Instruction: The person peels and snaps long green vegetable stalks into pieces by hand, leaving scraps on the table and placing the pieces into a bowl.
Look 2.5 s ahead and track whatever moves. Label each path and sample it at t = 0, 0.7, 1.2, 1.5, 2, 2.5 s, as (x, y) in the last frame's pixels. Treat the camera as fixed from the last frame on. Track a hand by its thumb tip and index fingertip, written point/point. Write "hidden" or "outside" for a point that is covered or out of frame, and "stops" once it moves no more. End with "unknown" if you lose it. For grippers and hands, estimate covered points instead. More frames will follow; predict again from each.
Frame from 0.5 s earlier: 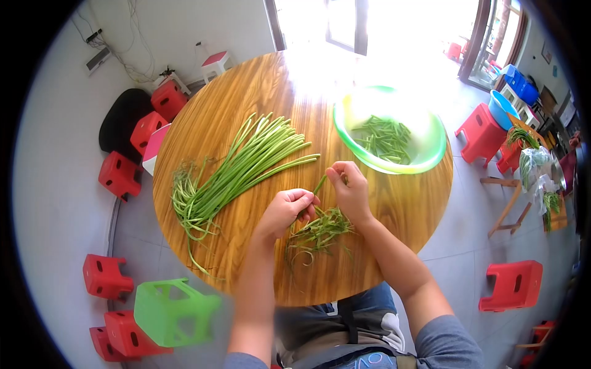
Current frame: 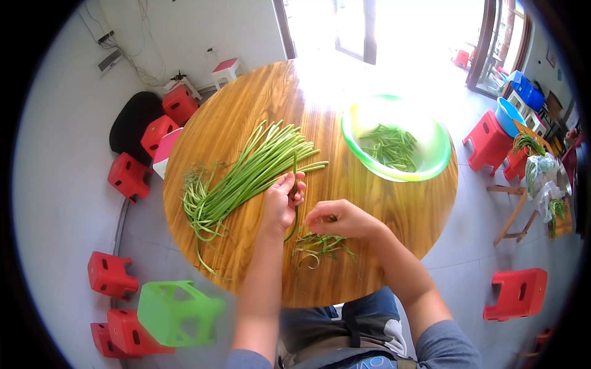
long green vegetable stalk: (295, 201) (305, 214) (308, 212) (315, 215) (305, 222) (307, 218)
handful of short green stalk pieces: (331, 219) (352, 189) (351, 190) (350, 190) (349, 191) hidden
left hand: (291, 172)/(301, 175) (324, 194)/(331, 199) (317, 194)/(324, 196) (327, 196)/(333, 202) (315, 187)/(323, 184) (323, 194)/(330, 201)
right hand: (314, 231)/(310, 224) (333, 184)/(333, 176) (320, 201)/(318, 194) (325, 194)/(323, 188) (347, 170)/(342, 171) (336, 181)/(336, 180)

